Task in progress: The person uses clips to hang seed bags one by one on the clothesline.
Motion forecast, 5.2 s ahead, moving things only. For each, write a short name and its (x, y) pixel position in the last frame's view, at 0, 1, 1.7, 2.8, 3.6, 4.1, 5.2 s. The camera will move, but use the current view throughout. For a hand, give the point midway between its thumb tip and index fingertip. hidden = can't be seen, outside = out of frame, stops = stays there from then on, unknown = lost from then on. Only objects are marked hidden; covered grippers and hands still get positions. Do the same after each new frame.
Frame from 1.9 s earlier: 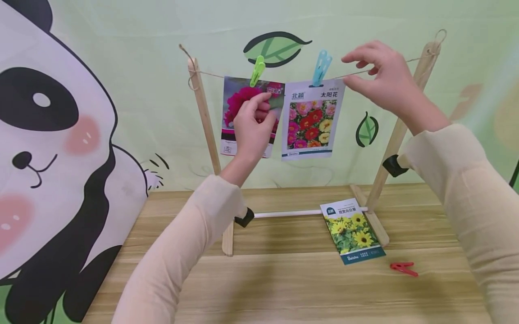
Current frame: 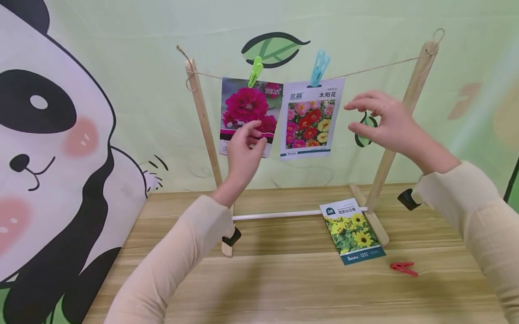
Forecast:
left hand: (261, 132) (260, 143) (259, 150) (258, 162) (258, 170) (258, 175) (261, 185)
right hand: (338, 121) (339, 138) (342, 149) (349, 166) (353, 176) (355, 181) (358, 195)

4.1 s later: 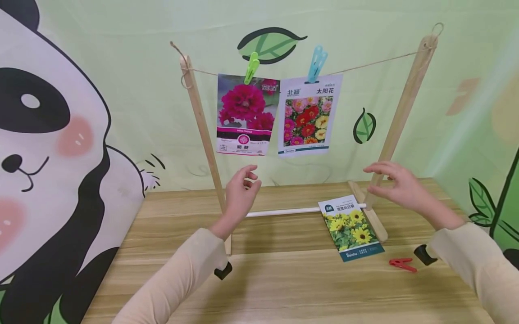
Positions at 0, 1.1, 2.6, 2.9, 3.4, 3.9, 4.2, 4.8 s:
left hand: (256, 173) (259, 184) (265, 202) (266, 205) (267, 209) (266, 211) (269, 214) (275, 218)
right hand: (354, 179) (356, 193) (362, 214) (363, 218) (366, 225) (368, 232) (370, 234) (373, 240)

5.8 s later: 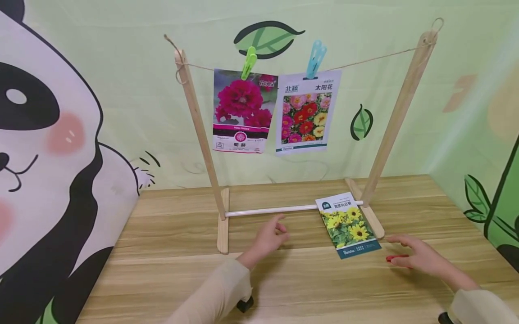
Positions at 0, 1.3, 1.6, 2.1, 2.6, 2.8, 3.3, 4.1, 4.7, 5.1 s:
left hand: (282, 220) (291, 221) (295, 222) (301, 221) (305, 221) (306, 221) (309, 221) (313, 218) (317, 216) (321, 218)
right hand: (373, 243) (379, 249) (380, 251) (381, 253) stops

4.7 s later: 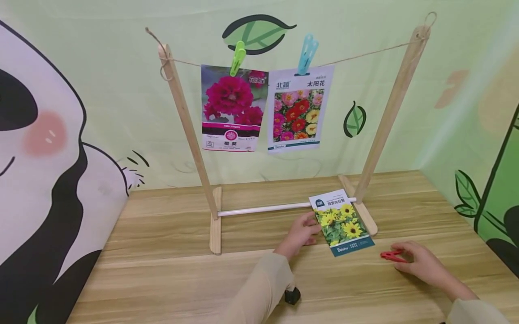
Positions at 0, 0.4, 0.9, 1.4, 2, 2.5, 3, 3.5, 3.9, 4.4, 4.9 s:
yellow sunflower seed packet: (341, 222) (341, 222) (341, 223) (334, 225) (331, 227) (327, 227) (324, 228) (321, 229) (319, 231) stops
left hand: (311, 214) (315, 216) (316, 218) (310, 216) (307, 216) (301, 216) (296, 210) (293, 211) (292, 212) stops

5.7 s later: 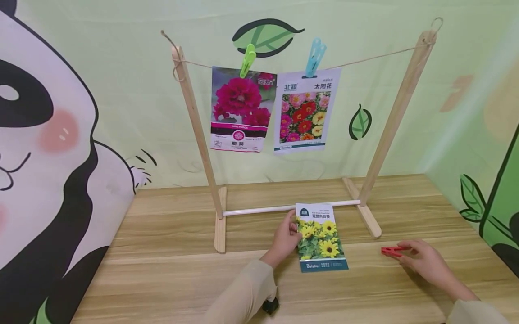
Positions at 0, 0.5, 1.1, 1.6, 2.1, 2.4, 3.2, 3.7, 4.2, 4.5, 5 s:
yellow sunflower seed packet: (320, 238) (319, 238) (319, 238) (319, 238) (320, 238) (321, 239) (320, 236) (316, 233) (312, 229) (311, 227) (308, 224)
red clothespin: (394, 251) (392, 248) (390, 244) (389, 238) (388, 234) (388, 229) (385, 222) (383, 217) (380, 212) (379, 209) (377, 204)
left hand: (293, 217) (292, 217) (292, 217) (293, 217) (294, 216) (295, 216) (293, 214) (289, 211) (286, 208) stops
right hand: (383, 245) (382, 242) (380, 236) (379, 233) (378, 226) (378, 222) (376, 216) (373, 212) (370, 207) (370, 204) (368, 200)

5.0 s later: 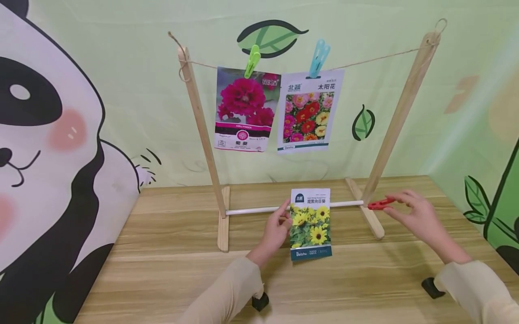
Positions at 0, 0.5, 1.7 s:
yellow sunflower seed packet: (311, 224) (309, 221) (312, 214)
red clothespin: (380, 204) (379, 197) (378, 183)
right hand: (371, 200) (371, 193) (369, 180)

